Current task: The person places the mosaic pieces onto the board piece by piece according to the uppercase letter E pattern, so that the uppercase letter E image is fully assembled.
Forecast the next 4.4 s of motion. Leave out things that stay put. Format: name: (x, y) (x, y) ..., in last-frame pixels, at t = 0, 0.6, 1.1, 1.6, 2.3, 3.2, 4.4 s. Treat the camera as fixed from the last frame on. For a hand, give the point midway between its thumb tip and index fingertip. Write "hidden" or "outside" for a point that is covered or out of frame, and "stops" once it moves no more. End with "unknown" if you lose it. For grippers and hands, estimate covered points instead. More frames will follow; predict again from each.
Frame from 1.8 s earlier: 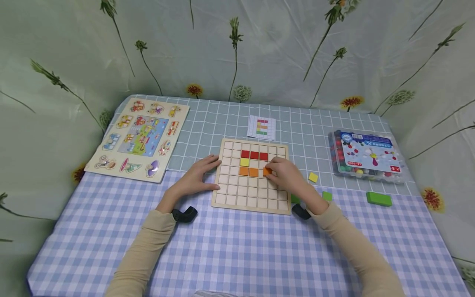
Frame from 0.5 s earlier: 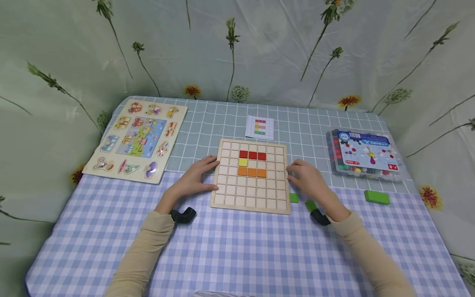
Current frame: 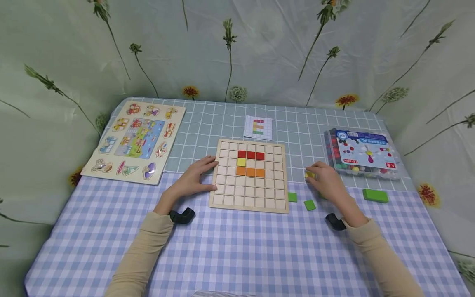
yellow square tile: (310, 175) (309, 175) (305, 175) (287, 177) (256, 177) (240, 180) (240, 180)
right hand: (305, 175) (308, 177) (305, 177) (286, 179) (255, 180) (239, 183) (266, 185)

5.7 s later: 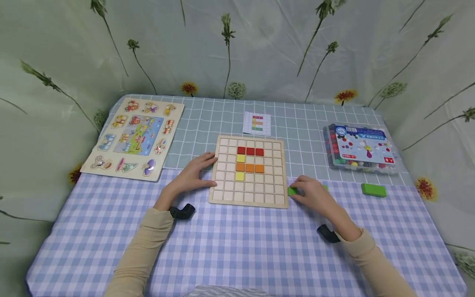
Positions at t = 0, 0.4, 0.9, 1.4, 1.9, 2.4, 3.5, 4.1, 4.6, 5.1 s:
green square tile: (292, 191) (287, 185) (261, 185) (245, 187) (240, 186) stops
green square tile: (326, 188) (326, 188) (326, 188) (326, 188) (326, 188) (326, 188) (323, 189) (323, 191) (323, 193) (296, 186)
right hand: (289, 194) (283, 188) (257, 187) (242, 189) (236, 189) (237, 188) (312, 186) (321, 193) (322, 197) (296, 188)

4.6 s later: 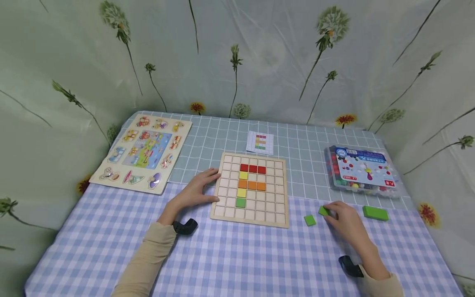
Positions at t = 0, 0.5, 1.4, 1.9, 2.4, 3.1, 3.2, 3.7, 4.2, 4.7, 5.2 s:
green square tile: (324, 211) (297, 202) (254, 202) (250, 202) stops
green square tile: (310, 220) (310, 220) (310, 220) (310, 220) (309, 221) (308, 221) (308, 220) (308, 218) (308, 220) (296, 212) hidden
right hand: (323, 215) (297, 204) (252, 203) (248, 204) (271, 202) (304, 211) (305, 212) (307, 216) (306, 221) (294, 214) unknown

